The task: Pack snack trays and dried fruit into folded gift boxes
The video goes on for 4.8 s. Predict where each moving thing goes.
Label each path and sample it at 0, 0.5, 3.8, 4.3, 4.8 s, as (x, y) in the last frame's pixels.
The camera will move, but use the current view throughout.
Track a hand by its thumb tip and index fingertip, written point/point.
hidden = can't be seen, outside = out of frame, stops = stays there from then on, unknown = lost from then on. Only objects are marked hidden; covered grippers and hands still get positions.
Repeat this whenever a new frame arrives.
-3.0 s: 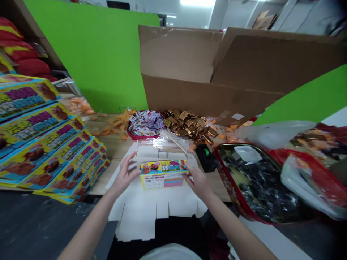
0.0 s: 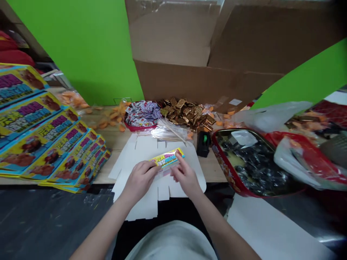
yellow and blue printed gift box: (167, 161) (169, 159) outside stops
left hand: (156, 172)/(161, 167) (160, 165)/(163, 162) (141, 147)/(147, 149) (150, 155)/(148, 154) unknown

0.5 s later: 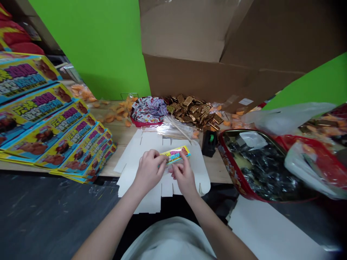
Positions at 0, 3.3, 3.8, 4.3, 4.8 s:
yellow and blue printed gift box: (173, 156) outside stops
yellow and blue printed gift box: hidden (183, 172) (178, 167) (182, 166) (177, 161)
left hand: (166, 162)/(168, 159) (147, 143)/(152, 146) (155, 151)/(153, 150) unknown

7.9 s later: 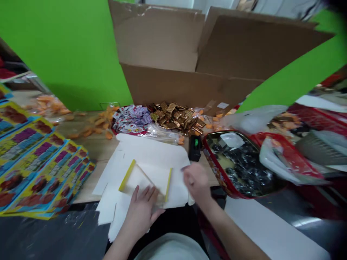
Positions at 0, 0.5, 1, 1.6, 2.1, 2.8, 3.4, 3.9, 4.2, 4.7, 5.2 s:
yellow and blue printed gift box: (149, 176) (155, 173) (158, 169) stops
wrapped wooden skewer: (147, 178) (153, 176) (172, 183) stops
small foil tray: hidden (235, 136) (173, 174) (145, 179) (145, 180) (148, 178) (151, 178) stops
gold foil snack packet: hidden hidden hidden hidden (187, 120) (148, 175) (152, 177) stops
orange snack in clear wrapper: hidden hidden hidden hidden hidden hidden hidden (200, 127) (188, 191) (166, 185) (149, 181)
left hand: (161, 207)/(160, 188) (167, 200)/(168, 187) (173, 197)/(180, 195) (147, 201)/(149, 189) (146, 200)/(149, 188) (135, 189)/(127, 172) (153, 197)/(156, 178) (153, 194)/(157, 176) (184, 196)/(182, 179) unknown
right hand: (186, 169)/(182, 167) (234, 142)/(233, 142) (229, 169)/(226, 163) (171, 181)/(165, 170) (188, 123)/(184, 120) (149, 191)/(145, 187) unknown

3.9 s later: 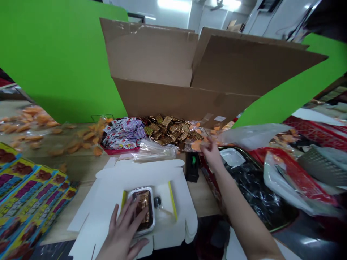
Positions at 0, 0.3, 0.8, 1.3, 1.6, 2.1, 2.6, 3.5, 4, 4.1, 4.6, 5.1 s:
orange snack in clear wrapper: (197, 145) (183, 240) (156, 227) (136, 217) (124, 220) (127, 219) (216, 159) hidden hidden hidden hidden hidden
orange snack in clear wrapper: hidden hidden hidden (196, 141) (180, 207) (161, 213) (161, 213) (161, 213) (162, 212) (163, 212) (164, 210) (165, 205)
small white and purple sachet: hidden hidden hidden hidden hidden hidden hidden hidden hidden (111, 138) (74, 183) (144, 208)
left hand: (142, 234)/(147, 210) (177, 252)/(176, 216) unknown
right hand: (200, 147)/(204, 138) (196, 213)/(186, 189) (173, 152)/(175, 149) (204, 141)/(201, 144) (187, 195)/(191, 200) (170, 198)/(171, 192) (206, 164)/(210, 154) unknown

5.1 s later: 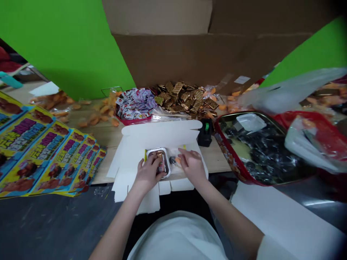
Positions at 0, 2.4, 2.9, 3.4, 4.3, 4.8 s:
yellow and blue printed gift box: (165, 155) (165, 155) (165, 155) (166, 156) (173, 181) (162, 161)
orange snack in clear wrapper: hidden (111, 124) (166, 192) (160, 161) hidden hidden
left hand: (162, 171)/(162, 160) (115, 120)/(113, 122) (168, 198)/(165, 183) (165, 177)/(163, 162) (155, 195)/(154, 176) (149, 164)/(144, 154)
right hand: (182, 156)/(178, 150) (193, 158)/(191, 156) (171, 177)/(166, 173) (180, 162)/(176, 154) (197, 188)/(191, 173) (185, 155)/(182, 143)

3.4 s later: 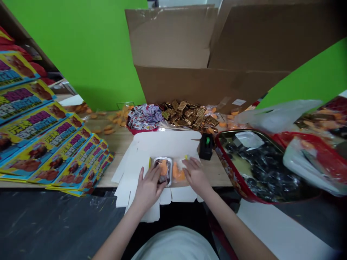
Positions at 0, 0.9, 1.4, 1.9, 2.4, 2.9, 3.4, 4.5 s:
yellow and blue printed gift box: (169, 165) (175, 191) (165, 168) (165, 166) (165, 168) (166, 167) (174, 164) (175, 162)
left hand: (167, 184)/(166, 170) (156, 203)/(157, 183) (153, 170)/(149, 160) (155, 169)/(150, 161) (141, 155)/(142, 157) (146, 178)/(149, 164) (165, 172)/(171, 157) (165, 169)/(169, 158)
right hand: (182, 170)/(178, 163) (197, 200)/(192, 183) (187, 163)/(184, 153) (185, 151)/(181, 153) (185, 165)/(183, 152) (182, 170)/(177, 147) (199, 158)/(207, 145) (214, 154)/(215, 160)

